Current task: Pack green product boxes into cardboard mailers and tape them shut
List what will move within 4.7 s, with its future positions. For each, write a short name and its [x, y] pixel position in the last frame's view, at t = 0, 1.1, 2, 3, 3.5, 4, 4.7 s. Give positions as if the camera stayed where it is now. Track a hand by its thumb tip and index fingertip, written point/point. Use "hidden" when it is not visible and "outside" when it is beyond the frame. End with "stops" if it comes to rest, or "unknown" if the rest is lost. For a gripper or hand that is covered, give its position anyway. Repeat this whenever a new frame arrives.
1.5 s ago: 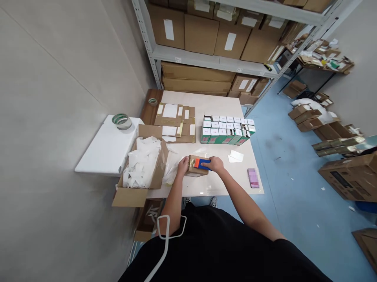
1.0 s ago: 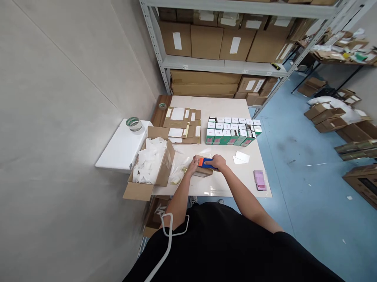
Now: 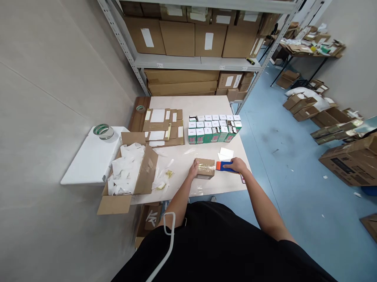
small brown cardboard mailer box: hidden [188, 168] hidden [204, 170] [201, 170] [191, 170] [186, 171]
blue and orange tape dispenser: [225, 166] [194, 164] [200, 168] [226, 169] [228, 171] [205, 169] [188, 166]
right hand: [221, 166]/[229, 167] [191, 164]/[199, 166] [197, 170]/[204, 166] [223, 171]/[230, 170] [225, 172]/[232, 172] [203, 170]/[210, 170] [185, 166]/[192, 163]

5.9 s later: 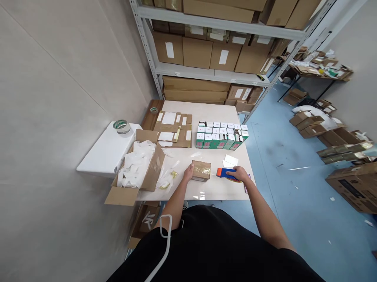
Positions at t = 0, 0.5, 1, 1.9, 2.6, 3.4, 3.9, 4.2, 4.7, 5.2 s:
small brown cardboard mailer box: [201, 171] [200, 171] [198, 170] [202, 170] [207, 159] [206, 162] stops
blue and orange tape dispenser: [227, 173] [223, 184] [229, 176] stops
white adhesive label: [231, 161] [231, 161] [231, 161] [231, 161] [231, 161] [228, 160] [232, 157] [233, 156] [230, 157] [219, 151]
left hand: [193, 164]/[194, 165] [192, 164]/[194, 165] [192, 163]/[193, 165] [196, 161]/[197, 161] [210, 165]/[206, 158] [209, 170]/[206, 162] [210, 169]/[206, 161] [232, 157]/[230, 159] [230, 156]/[227, 159] [217, 149]/[213, 152]
right hand: [225, 172]/[231, 174] [221, 182]/[224, 182] [230, 182]/[229, 178] [211, 165]/[213, 164] [226, 162]/[230, 156] [232, 160]/[235, 160] [238, 161]/[238, 163] [235, 160]/[234, 162] [235, 160]/[232, 157] [234, 155]/[236, 158]

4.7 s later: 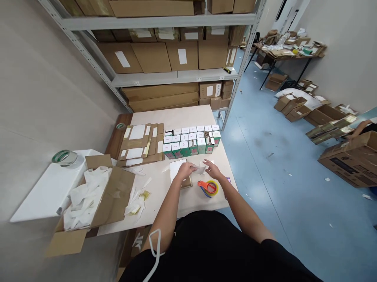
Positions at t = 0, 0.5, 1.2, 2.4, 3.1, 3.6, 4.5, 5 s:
white adhesive label: [199, 168] [185, 164] [192, 161] [191, 166] [191, 168] [192, 168] [191, 169] [191, 164]
left hand: [198, 168]/[195, 171] [181, 164]/[178, 167] [194, 169]/[191, 166] [189, 166]/[189, 162] [193, 169]/[194, 168] [194, 169]/[194, 168] [193, 170]/[193, 169] [193, 170]/[192, 165]
right hand: [205, 170]/[202, 167] [203, 166]/[207, 168] [197, 162]/[198, 166] [194, 167]/[194, 168] [192, 168]/[193, 169] stops

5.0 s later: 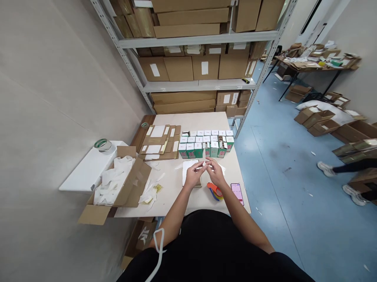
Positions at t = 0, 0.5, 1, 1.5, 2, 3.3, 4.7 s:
white adhesive label: [204, 161] [196, 166] [170, 181] [136, 209] [95, 252] [38, 281] [194, 180]
left hand: [206, 166]/[205, 162] [192, 166]/[197, 167] [169, 181]/[173, 186] [133, 214]/[141, 215] outside outside [189, 182]/[189, 182]
right hand: [206, 165]/[204, 167] [202, 171]/[202, 173] [175, 181]/[177, 182] [137, 213]/[142, 210] [91, 250]/[104, 246] outside [198, 182]/[202, 180]

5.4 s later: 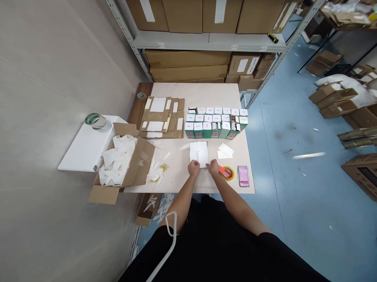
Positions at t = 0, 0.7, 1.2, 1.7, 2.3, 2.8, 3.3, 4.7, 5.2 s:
small brown cardboard mailer box: [199, 154] [199, 154] [199, 154] [194, 154] [185, 159] [174, 152] [160, 168] outside outside
left hand: [198, 164]/[199, 164] [198, 164]/[197, 162] [204, 163]/[202, 155] [192, 163]/[185, 155] [181, 170]/[175, 161] [167, 171]/[160, 161] [151, 196]/[141, 187] outside outside

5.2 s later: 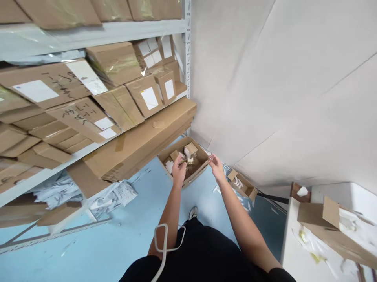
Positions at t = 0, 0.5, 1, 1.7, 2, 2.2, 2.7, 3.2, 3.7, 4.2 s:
left hand: [186, 161]/[181, 154] [232, 171]/[229, 161] [333, 231]/[330, 217] outside outside outside outside outside outside outside
right hand: [208, 161]/[210, 153] [251, 180]/[253, 172] [353, 263]/[349, 253] outside outside outside outside outside outside outside

